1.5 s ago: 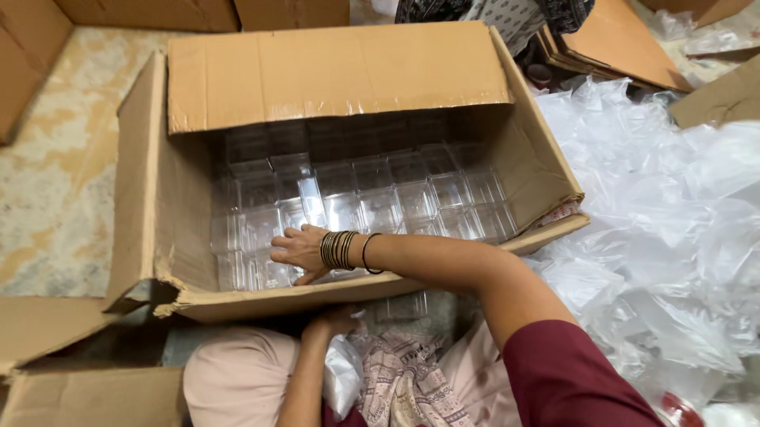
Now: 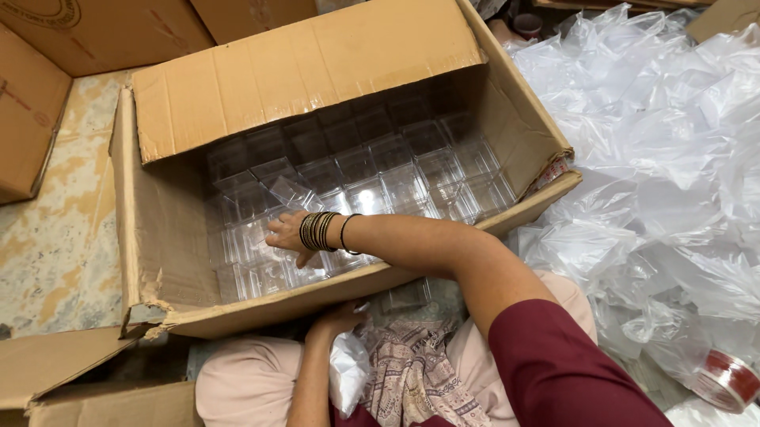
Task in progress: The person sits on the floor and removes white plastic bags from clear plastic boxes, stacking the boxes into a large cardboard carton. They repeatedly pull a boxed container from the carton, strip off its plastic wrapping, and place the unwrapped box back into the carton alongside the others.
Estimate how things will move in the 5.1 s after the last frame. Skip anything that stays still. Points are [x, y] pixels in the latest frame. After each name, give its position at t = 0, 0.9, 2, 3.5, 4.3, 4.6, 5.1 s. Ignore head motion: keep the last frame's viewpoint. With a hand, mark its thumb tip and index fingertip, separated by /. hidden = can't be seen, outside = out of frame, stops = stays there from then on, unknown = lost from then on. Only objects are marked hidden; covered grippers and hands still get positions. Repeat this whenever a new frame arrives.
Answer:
clear plastic box: hidden hidden hidden hidden [241, 162] [239, 175] [382, 234]
bunch of white plastic bags: [348, 370] [361, 344] [356, 350] [386, 375] [392, 363] [367, 368] [361, 379]
left hand: [377, 315]/[374, 288] [372, 318]/[383, 285] [381, 314]/[379, 286] [391, 310]/[388, 291] [394, 306]/[388, 293] [385, 304]/[390, 280] [375, 319]/[375, 307]
right hand: [301, 270]/[271, 241] [297, 269]/[279, 243] [309, 263]/[284, 228] [267, 180]/[254, 140] [222, 194]/[224, 152] [225, 209]/[210, 142] [378, 286]/[393, 193]

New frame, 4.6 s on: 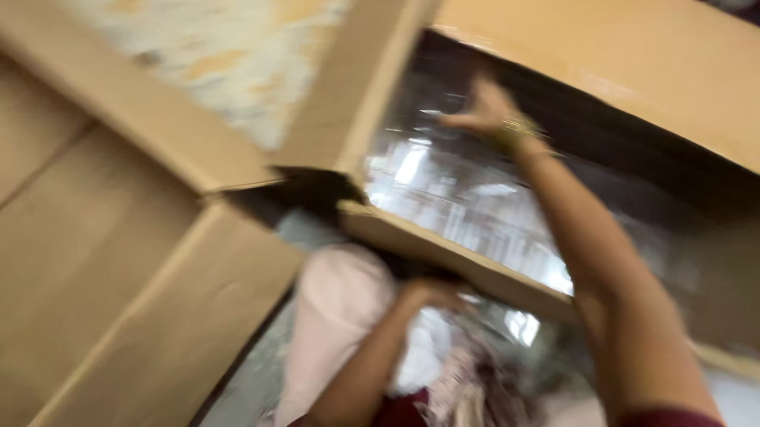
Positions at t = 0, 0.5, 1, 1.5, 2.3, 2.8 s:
clear plastic box: [454, 97] [634, 330] [527, 344] [514, 346] [494, 329] [494, 333]
bunch of white plastic bags: [422, 349] [405, 347] [421, 350] [419, 360] [415, 372] [417, 361]
left hand: [483, 319]/[492, 297] [454, 315]/[455, 301] [487, 331]/[496, 300] [475, 348]/[500, 324] [463, 353]/[474, 341] [463, 341]/[472, 327]
right hand: [429, 127]/[466, 49] [613, 388]/outside [527, 391]/[579, 361] [516, 394]/[551, 357] [514, 348]/[509, 348] [657, 270]/[645, 279]

